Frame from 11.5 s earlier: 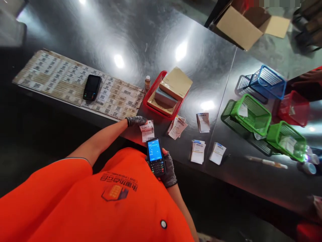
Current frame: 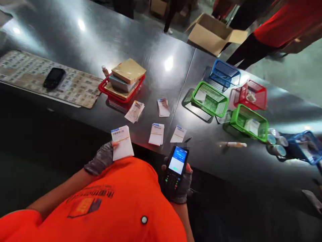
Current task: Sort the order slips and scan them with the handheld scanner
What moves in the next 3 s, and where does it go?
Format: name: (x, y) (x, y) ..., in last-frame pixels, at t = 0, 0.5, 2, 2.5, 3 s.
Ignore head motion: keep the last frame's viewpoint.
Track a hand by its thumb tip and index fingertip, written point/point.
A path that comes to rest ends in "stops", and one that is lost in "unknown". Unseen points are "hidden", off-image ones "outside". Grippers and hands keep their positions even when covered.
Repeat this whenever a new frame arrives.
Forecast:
black handheld scanner with lit screen: (176, 169) (167, 159) (137, 141) (130, 134) (73, 98)
rubber-banded bundle of order slips: hidden (125, 138) (114, 120) (83, 104) (55, 90)
right hand: (186, 163)/(173, 158) (175, 154)/(164, 149) (146, 135)/(134, 133) (139, 127)/(126, 128) (80, 90)/(75, 95)

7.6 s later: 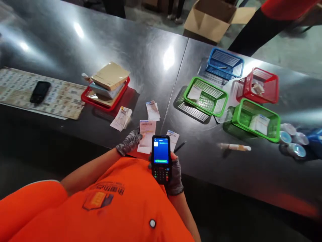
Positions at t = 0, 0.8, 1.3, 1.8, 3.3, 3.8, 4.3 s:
black handheld scanner with lit screen: (161, 159) (149, 158) (154, 162) (154, 164) (154, 166) (181, 155) (194, 150)
rubber-banded bundle of order slips: (147, 134) (145, 126) (148, 123) (143, 129) (149, 135) (138, 132) (146, 128)
left hand: (149, 135)/(149, 129) (149, 126)/(149, 119) (153, 123)/(152, 115) (145, 131)/(147, 127) (150, 141)/(153, 138) (139, 134)/(136, 125) (145, 130)/(143, 120)
right hand: (169, 150)/(153, 152) (160, 146)/(142, 150) (163, 151)/(147, 156) (169, 154)/(148, 156) (168, 159)/(146, 160) unknown

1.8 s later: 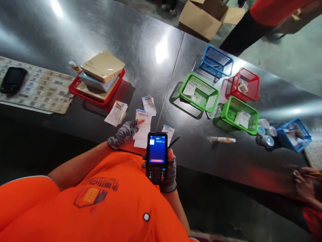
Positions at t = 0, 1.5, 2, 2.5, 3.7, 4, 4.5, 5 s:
black handheld scanner with lit screen: (157, 157) (156, 159) (177, 149) (188, 144) (187, 138) stops
rubber-banded bundle of order slips: (142, 124) (149, 130) (136, 127) (144, 123) (147, 111) stops
black pen: (174, 143) (174, 143) (174, 143) (174, 143) (158, 113) (155, 115) stops
left hand: (145, 126)/(146, 122) (151, 136)/(153, 133) (138, 129)/(133, 120) (143, 125)/(141, 115) (147, 113)/(146, 108) stops

